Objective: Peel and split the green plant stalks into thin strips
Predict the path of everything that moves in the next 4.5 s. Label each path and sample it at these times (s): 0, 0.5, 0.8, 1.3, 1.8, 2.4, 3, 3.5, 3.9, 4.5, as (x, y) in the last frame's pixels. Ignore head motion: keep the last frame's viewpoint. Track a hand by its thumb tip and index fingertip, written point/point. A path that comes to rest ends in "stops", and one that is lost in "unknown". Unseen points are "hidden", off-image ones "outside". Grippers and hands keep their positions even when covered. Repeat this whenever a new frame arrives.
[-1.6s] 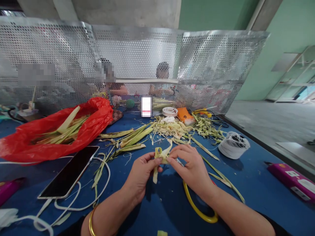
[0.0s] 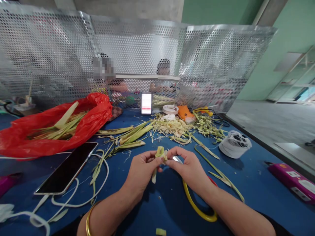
knotted pale green leaf strips: (161, 155) (163, 157) (164, 157) (166, 159) (167, 159) (169, 169) (165, 160) (165, 157) (168, 161) (171, 170)
left hand: (168, 157)/(166, 155) (167, 157)/(166, 153) (168, 158)/(166, 153) (168, 161)/(168, 155) (165, 163)/(168, 157) (165, 167)/(168, 174) (165, 160)/(168, 157) (164, 159)/(166, 155) (166, 163)/(168, 167) (165, 171)/(166, 181)
right hand: (166, 160)/(167, 161) (168, 158)/(166, 157) (170, 155)/(169, 157) (171, 158)/(169, 161) (170, 158)/(170, 161) (168, 158)/(167, 161) (172, 154)/(176, 155) (170, 158)/(171, 164) (169, 160)/(167, 154) (170, 156)/(169, 161)

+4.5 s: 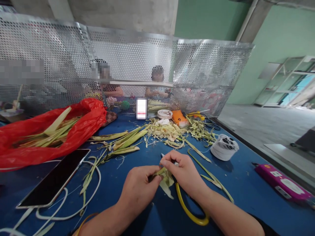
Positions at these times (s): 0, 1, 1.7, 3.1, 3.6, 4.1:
knotted pale green leaf strips: (164, 175) (162, 170) (168, 182) (156, 166) (159, 170) (160, 170)
left hand: (158, 176)/(160, 187) (159, 170)/(162, 180) (163, 186)/(160, 195) (163, 167)/(166, 172) (166, 173)/(167, 179) (167, 173)/(166, 182)
right hand: (163, 161)/(162, 166) (164, 166)/(161, 159) (164, 157)/(169, 163) (171, 145)/(171, 149) (160, 160)/(164, 156) (162, 156)/(167, 154)

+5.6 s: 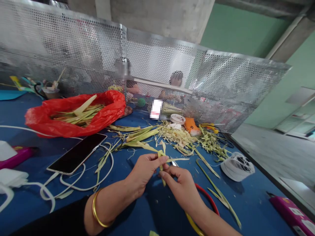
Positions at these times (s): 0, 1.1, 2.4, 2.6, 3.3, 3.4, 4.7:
knotted pale green leaf strips: (161, 157) (164, 156) (168, 167) (170, 170) (179, 180) (177, 180) (165, 158)
left hand: (170, 156)/(168, 165) (171, 158)/(169, 157) (179, 172)/(175, 179) (178, 176)/(174, 183) (187, 181)/(175, 193) (184, 174)/(181, 192) (172, 157)/(169, 154)
right hand: (162, 171)/(166, 184) (177, 161)/(177, 156) (177, 154)/(177, 161) (181, 154)/(183, 147) (175, 158)/(176, 166) (173, 159)/(174, 166) (168, 180)/(169, 189)

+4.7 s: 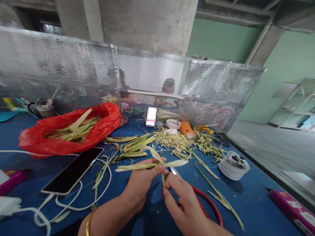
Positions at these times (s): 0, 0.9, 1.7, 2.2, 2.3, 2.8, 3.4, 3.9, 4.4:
knotted pale green leaf strips: (161, 165) (162, 165) (166, 174) (164, 175) (165, 177) (170, 179) (169, 181) (165, 175) (162, 164)
left hand: (168, 164)/(166, 161) (169, 167)/(167, 165) (173, 175)/(173, 174) (174, 176)/(171, 179) (175, 178)/(171, 181) (179, 182)/(174, 194) (177, 178)/(176, 187) (173, 174)/(171, 179) (169, 166)/(167, 160)
right hand: (166, 188)/(168, 197) (169, 175)/(172, 187) (170, 162)/(171, 170) (174, 159)/(174, 166) (177, 156)/(177, 156) (168, 172)/(167, 177) (171, 165)/(165, 169) (172, 166)/(172, 172) (161, 182)/(163, 188)

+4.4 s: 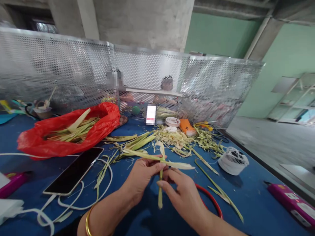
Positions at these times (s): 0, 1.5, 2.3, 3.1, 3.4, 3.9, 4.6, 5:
knotted pale green leaf strips: (162, 163) (165, 163) (172, 179) (165, 162) (165, 164) (163, 166) (167, 170) (166, 169)
left hand: (169, 164)/(167, 158) (166, 162)/(167, 162) (179, 183)/(171, 200) (170, 164)/(171, 162) (168, 166)/(166, 159) (169, 165)/(165, 161) (172, 171)/(174, 173) (172, 170)/(172, 171)
right hand: (162, 180)/(164, 186) (178, 160)/(175, 173) (168, 172)/(167, 176) (162, 177)/(163, 187) (163, 180)/(166, 192) (171, 169)/(170, 175) (173, 160)/(168, 163) (170, 163)/(165, 163)

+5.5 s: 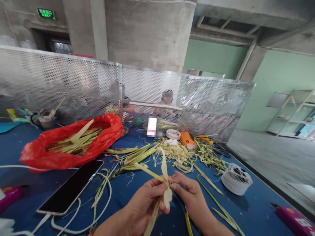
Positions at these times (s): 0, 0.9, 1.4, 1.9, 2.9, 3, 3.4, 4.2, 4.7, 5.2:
knotted pale green leaf strips: (166, 183) (166, 182) (168, 181) (169, 189) (176, 210) (177, 213) (164, 188) (164, 184) (164, 186) (172, 188)
left hand: (170, 184)/(171, 181) (169, 180)/(168, 180) (171, 182)/(171, 183) (176, 184)/(177, 193) (188, 211)/(185, 229) (189, 214)/(186, 233) (169, 178)/(170, 192) (172, 181)/(173, 180) (173, 183)/(173, 183) (177, 190)/(177, 186)
right hand: (169, 184)/(169, 193) (174, 182)/(170, 186) (170, 182)/(168, 186) (172, 183)/(167, 180) (171, 186)/(169, 187) (169, 192)/(169, 196) (173, 199)/(167, 196) (173, 193)/(167, 190) (167, 206)/(159, 206) (172, 183)/(173, 186)

